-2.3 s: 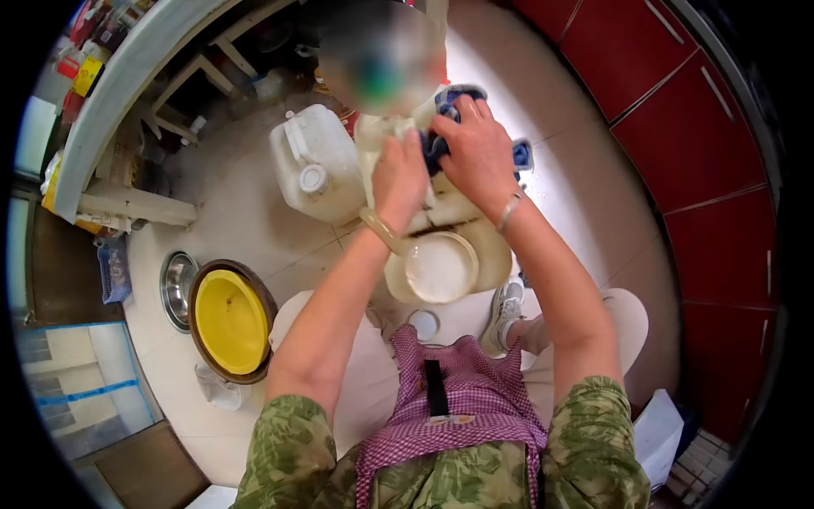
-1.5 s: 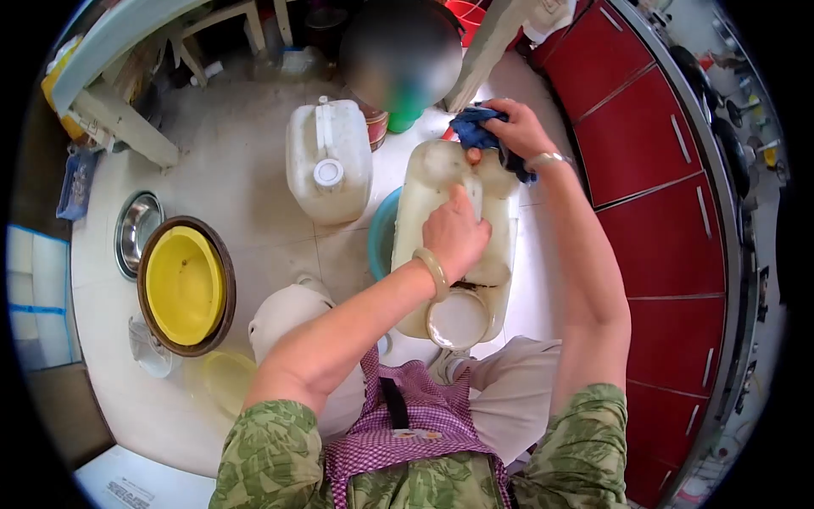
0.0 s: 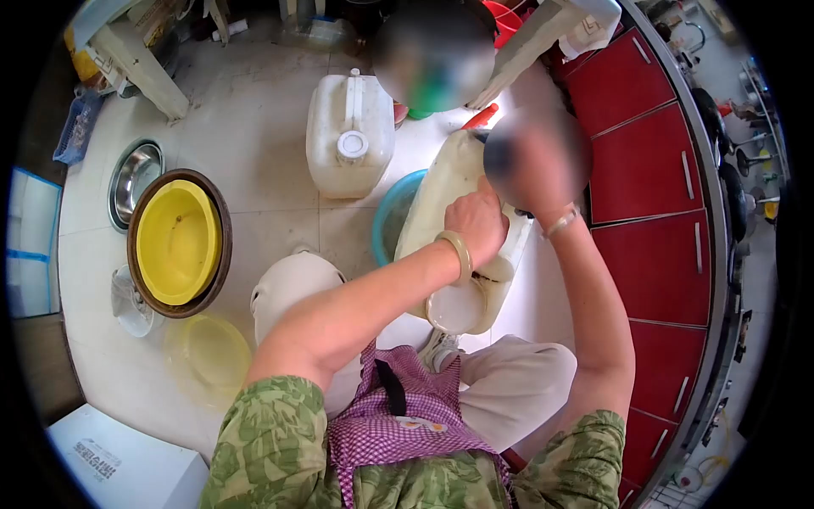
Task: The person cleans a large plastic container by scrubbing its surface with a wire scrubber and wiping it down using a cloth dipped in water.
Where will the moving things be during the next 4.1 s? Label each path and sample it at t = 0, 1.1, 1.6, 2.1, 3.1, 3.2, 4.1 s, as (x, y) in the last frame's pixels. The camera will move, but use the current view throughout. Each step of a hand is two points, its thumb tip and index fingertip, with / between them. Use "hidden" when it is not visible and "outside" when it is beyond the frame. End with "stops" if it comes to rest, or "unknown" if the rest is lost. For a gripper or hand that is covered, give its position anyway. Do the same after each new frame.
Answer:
large white plastic jerrycan with orange vent cap: (460, 227) (464, 221) (476, 217) (475, 210) (474, 233) (488, 239) (514, 263)
blue cloth: (499, 155) (525, 202) (470, 244) (481, 240) (499, 240) (497, 249) (525, 271)
left hand: (496, 215)/(483, 198) (466, 195)/(463, 180) (464, 173)/(457, 160) (458, 168)/(451, 161) (474, 179)/(467, 176) (496, 193)/(490, 184) (492, 238)/(515, 244)
right hand: (513, 165)/(511, 144) (538, 184)/(539, 186) (457, 252)/(466, 239) (480, 243)/(487, 234) (499, 247)/(508, 236) (500, 245)/(501, 239) (533, 265)/(532, 253)

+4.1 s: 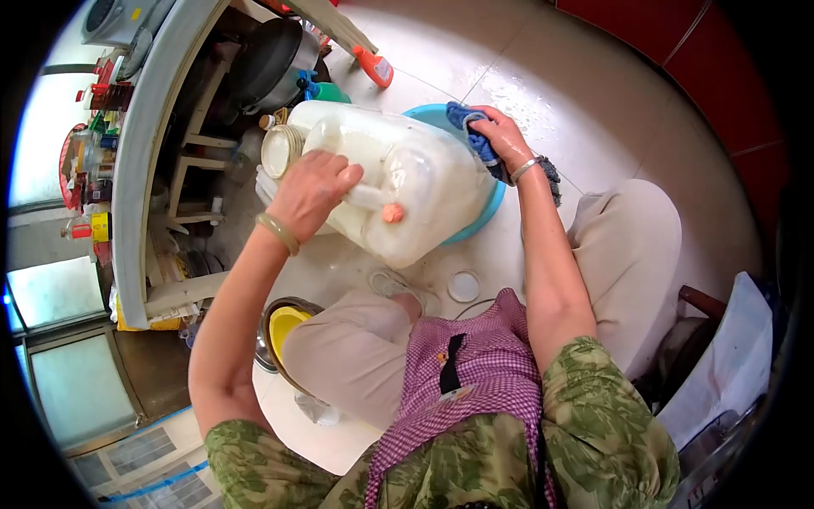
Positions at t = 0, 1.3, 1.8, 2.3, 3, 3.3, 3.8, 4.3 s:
large white plastic jerrycan with orange vent cap: (385, 176) (353, 171) (340, 167) (354, 186) (357, 191) (334, 186) (345, 199) (352, 178)
blue cloth: (476, 135) (454, 138) (480, 186) (452, 150) (472, 179) (458, 143) (457, 191) (486, 204)
left hand: (335, 192)/(348, 175) (301, 199)/(299, 193) (282, 196)/(280, 199) (276, 215)/(273, 216) (273, 226)/(272, 221) (259, 234)/(270, 230) (257, 236)/(259, 228) (303, 214)/(301, 214)
right hand: (471, 123)/(465, 113) (450, 124)/(454, 113) (464, 171)/(465, 163) (452, 163)/(451, 148) (472, 167)/(462, 161) (465, 143)/(451, 131) (451, 171)/(442, 170) (469, 172)/(473, 171)

